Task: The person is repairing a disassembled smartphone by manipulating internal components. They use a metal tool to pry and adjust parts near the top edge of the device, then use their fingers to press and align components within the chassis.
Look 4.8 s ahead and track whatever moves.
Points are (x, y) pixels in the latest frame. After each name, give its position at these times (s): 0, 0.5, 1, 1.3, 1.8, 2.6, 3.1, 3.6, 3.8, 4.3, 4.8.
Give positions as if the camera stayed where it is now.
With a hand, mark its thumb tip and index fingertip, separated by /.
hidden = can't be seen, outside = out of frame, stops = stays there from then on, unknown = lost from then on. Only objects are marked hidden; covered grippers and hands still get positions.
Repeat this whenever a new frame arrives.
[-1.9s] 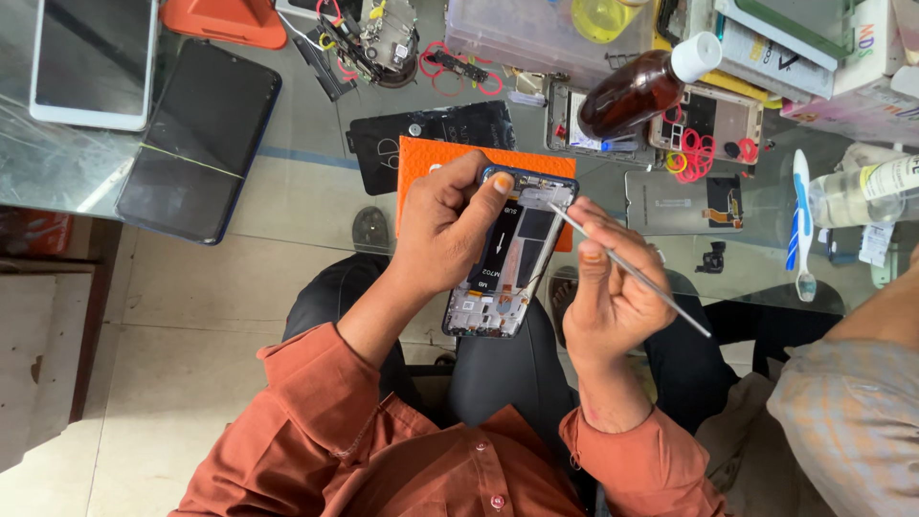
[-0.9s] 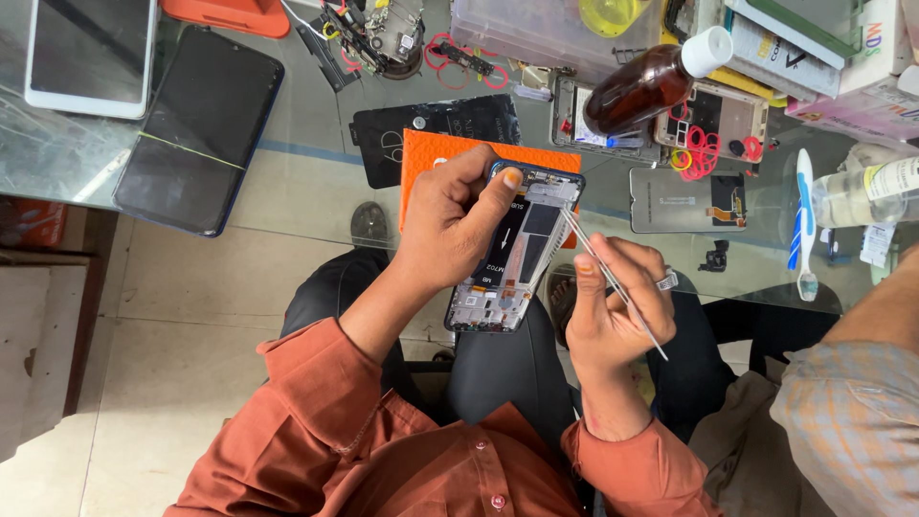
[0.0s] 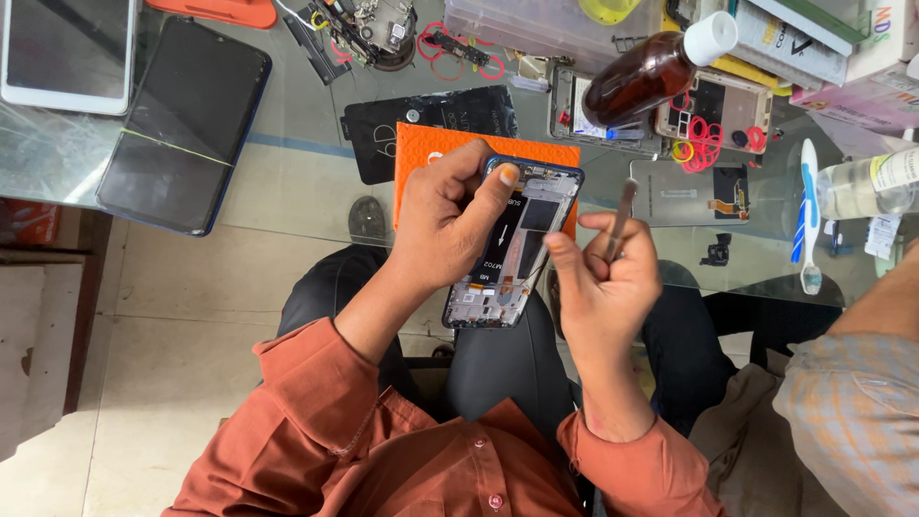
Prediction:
metal tweezers: (615, 237) (604, 245) (592, 241) (608, 255) (632, 240) (634, 231) (618, 233) (610, 234) (608, 243) (584, 258) (590, 266)
left hand: (511, 169)/(480, 201) (515, 172)/(483, 202) (519, 177)/(484, 203) (518, 173)/(488, 200) (519, 175)/(491, 199) (513, 174)/(490, 201) (515, 175)/(488, 202) (511, 174)/(491, 202) (498, 161)/(484, 195) (497, 159)/(480, 194) (491, 155)/(478, 191)
right hand: (557, 236)/(584, 232) (567, 225)/(568, 225) (546, 227)/(562, 224) (558, 229)/(570, 221) (575, 234)/(578, 228) (593, 227)/(579, 226) (567, 232)/(567, 216) (556, 232)/(555, 219) (564, 242)/(551, 230) (538, 262)/(535, 262) (554, 266)/(535, 256)

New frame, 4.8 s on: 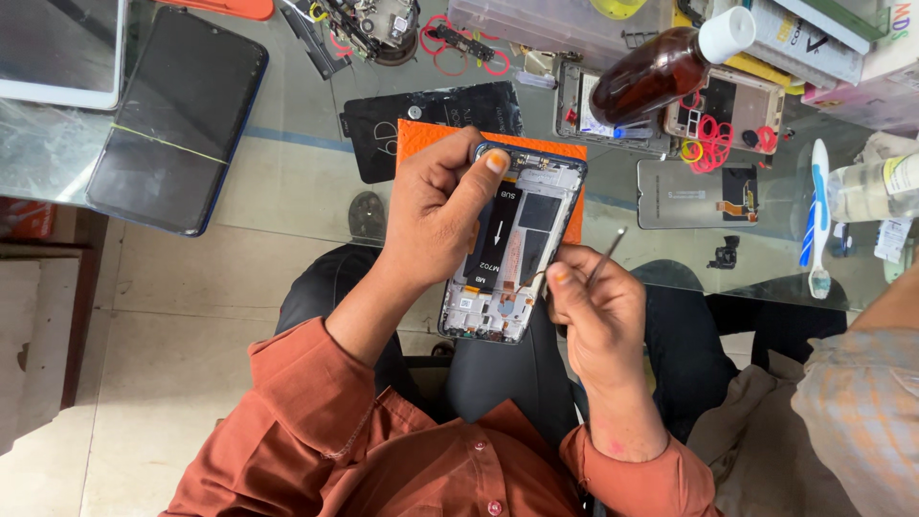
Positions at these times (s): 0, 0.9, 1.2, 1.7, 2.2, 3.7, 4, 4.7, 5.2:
metal tweezers: (596, 270) (589, 293) (588, 294) (586, 292) (579, 294) (607, 305) (575, 321) (573, 304) (587, 294)
right hand: (560, 270)/(541, 259) (535, 284)/(546, 286) (537, 283)/(545, 284) (537, 281)/(544, 284) (532, 278)/(546, 298) (552, 283)/(559, 275) (542, 280)/(558, 273) (531, 275)/(554, 269) (538, 276)/(543, 268)

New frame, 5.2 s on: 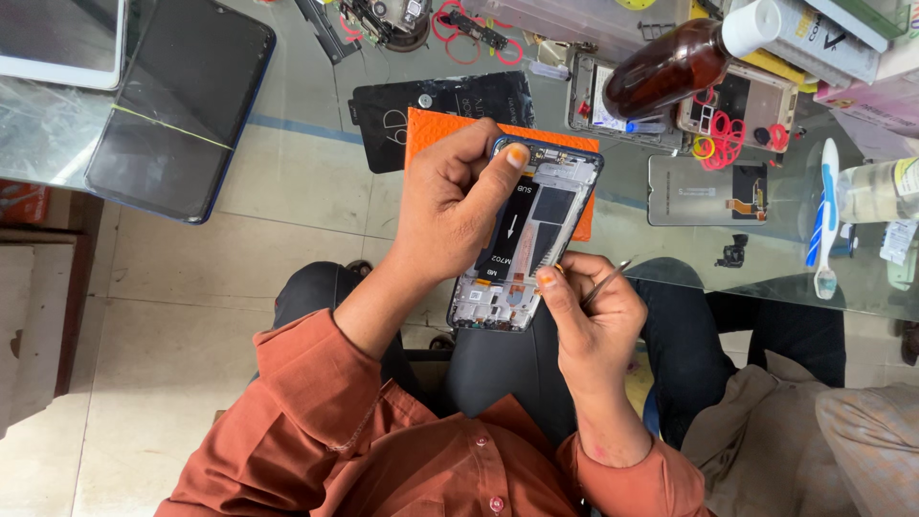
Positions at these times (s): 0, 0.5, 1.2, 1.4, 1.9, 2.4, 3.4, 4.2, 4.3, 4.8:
metal tweezers: (596, 292) (592, 291) (607, 322) (606, 326) (664, 291) (680, 247) (651, 219) (653, 207) stops
left hand: (517, 151)/(501, 184) (520, 153)/(503, 186) (516, 148)/(499, 184) (511, 152)/(509, 182) (511, 153)/(491, 193) (509, 149)/(492, 182) (510, 152)/(490, 187) (501, 139)/(480, 174) (501, 137)/(474, 174) (507, 130)/(475, 172)
right hand: (546, 273)/(551, 264) (542, 272)/(548, 273) (559, 283)/(569, 272) (560, 287)/(566, 277) (625, 283)/(653, 260) (671, 253)/(681, 234) (652, 235)/(659, 198) (650, 231)/(670, 195) (647, 228)/(668, 194) (646, 225)/(659, 196)

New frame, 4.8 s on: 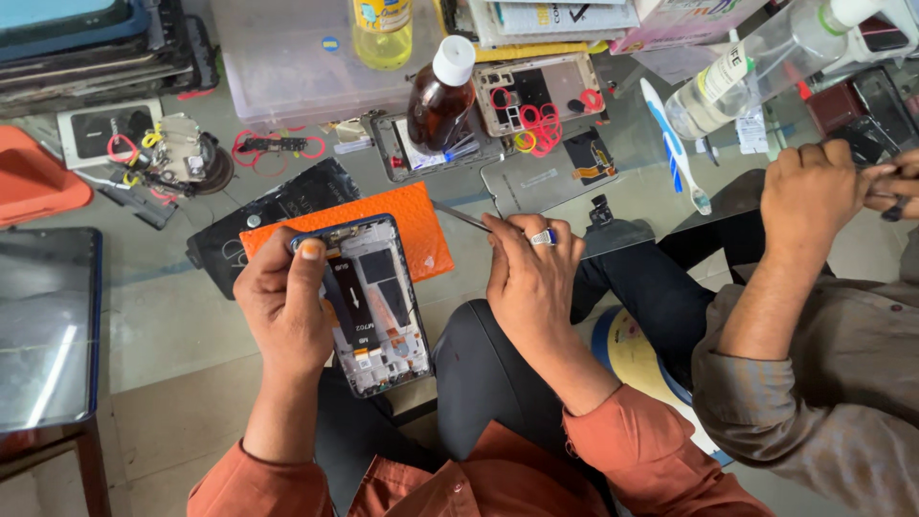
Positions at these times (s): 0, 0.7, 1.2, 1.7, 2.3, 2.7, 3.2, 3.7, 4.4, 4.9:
metal tweezers: (491, 230) (490, 231) (491, 235) (492, 234) (491, 237) (506, 231) (501, 247) (508, 247) (483, 302) (525, 241)
left hand: (311, 240)/(308, 283) (315, 235)/(316, 274) (319, 238)/(318, 273) (321, 241)/(328, 274) (318, 238)/(321, 275) (314, 243)/(324, 276) (311, 243)/(319, 281) (309, 247)/(317, 283) (310, 251)/(317, 286) (307, 239)/(315, 274)
right hand: (495, 242)/(486, 216) (496, 246)/(486, 220) (497, 247)/(487, 224) (494, 244)/(488, 221) (496, 246)/(485, 226) (513, 240)/(508, 224) (499, 267)/(484, 260) (487, 266)/(482, 249) (465, 316)/(467, 308) (506, 260)/(503, 254)

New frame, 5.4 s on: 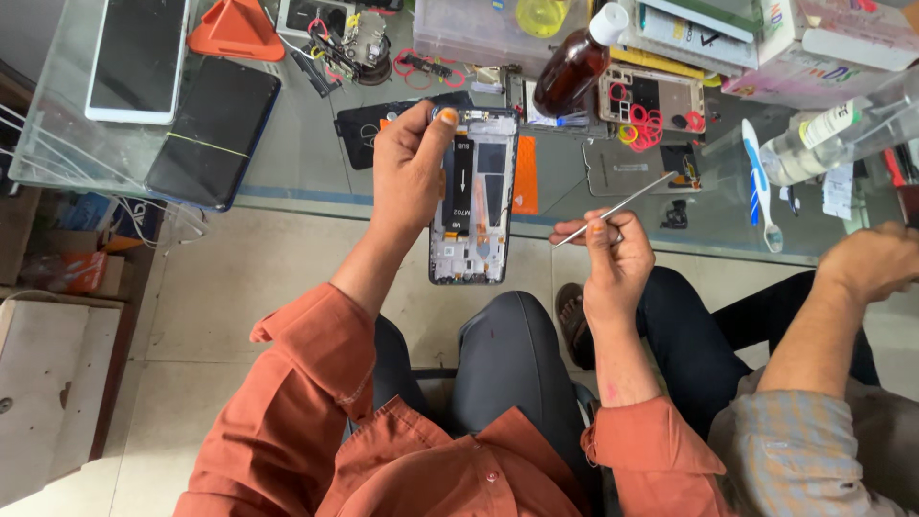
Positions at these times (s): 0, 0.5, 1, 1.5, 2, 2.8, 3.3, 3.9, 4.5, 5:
opened blue smartphone chassis: (474, 197) (454, 239) (450, 408) (474, 461) (505, 365) (497, 499) (509, 515) (501, 512) (493, 504) (493, 501)
metal tweezers: (615, 210) (604, 185) (577, 314) (545, 375) (584, 279) (582, 404) (593, 414) (582, 407) (707, 461) (674, 504)
left hand: (446, 113)/(447, 146) (415, 160)/(421, 188) (415, 329)/(423, 355) (451, 385)/(450, 413) (476, 307)/(485, 326) (486, 440)/(487, 452) (496, 485)/(516, 456) (449, 448)/(511, 405) (446, 437)/(512, 398) (448, 438)/(513, 399)
right hand: (595, 221)/(588, 220) (594, 205)/(583, 202) (573, 333)/(565, 335) (513, 392)/(508, 383) (546, 290)/(541, 305) (531, 431)/(535, 409) (528, 448)/(529, 426) (518, 443)/(546, 385) (727, 489)/(689, 419) (721, 479)/(703, 434)

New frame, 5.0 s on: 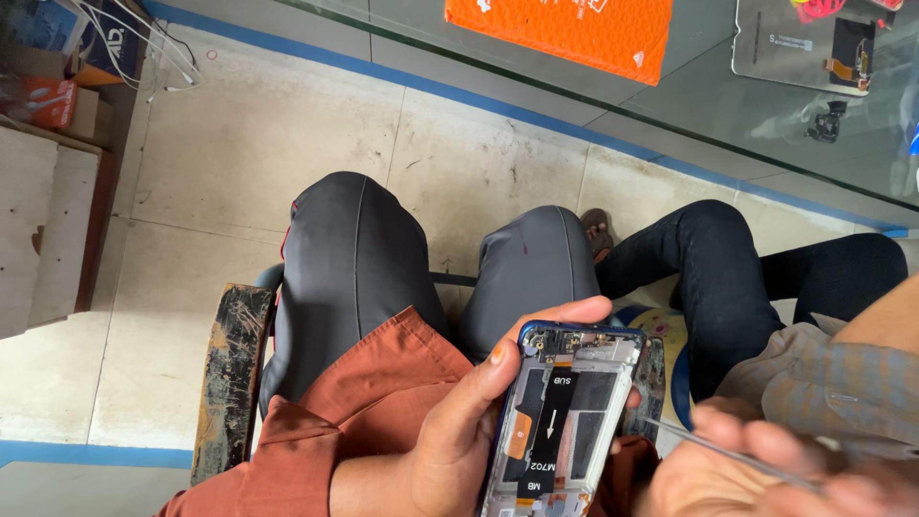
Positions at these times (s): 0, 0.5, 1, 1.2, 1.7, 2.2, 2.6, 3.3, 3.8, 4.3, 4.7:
opened blue smartphone chassis: (560, 429) (567, 428) (570, 427) (568, 425) (570, 424) (562, 424) (563, 425) (559, 430) (567, 433) (568, 431) (540, 425)
metal tweezers: (747, 461) (614, 447) (612, 438) (609, 435) (606, 433) (608, 424) (603, 431) (602, 442) (658, 451) (644, 436) (804, 489)
left hand: (509, 342)/(596, 307) (514, 337)/(603, 302) (518, 342)/(603, 304) (520, 342)/(602, 306) (516, 339)/(599, 316) (515, 340)/(593, 316) (516, 348)/(598, 321) (515, 347)/(588, 320) (509, 350)/(593, 329) (512, 349)/(592, 329) (479, 331)/(551, 302)
right hand: (820, 444)/(809, 389) (663, 501)/(650, 458) (620, 497)/(654, 478) (617, 488)/(648, 469) (623, 478)/(634, 450) (648, 470)/(621, 415) (622, 483)/(635, 462) (670, 485)/(628, 436) (670, 489)/(712, 461) (660, 481)/(689, 467) (731, 429)/(751, 397)

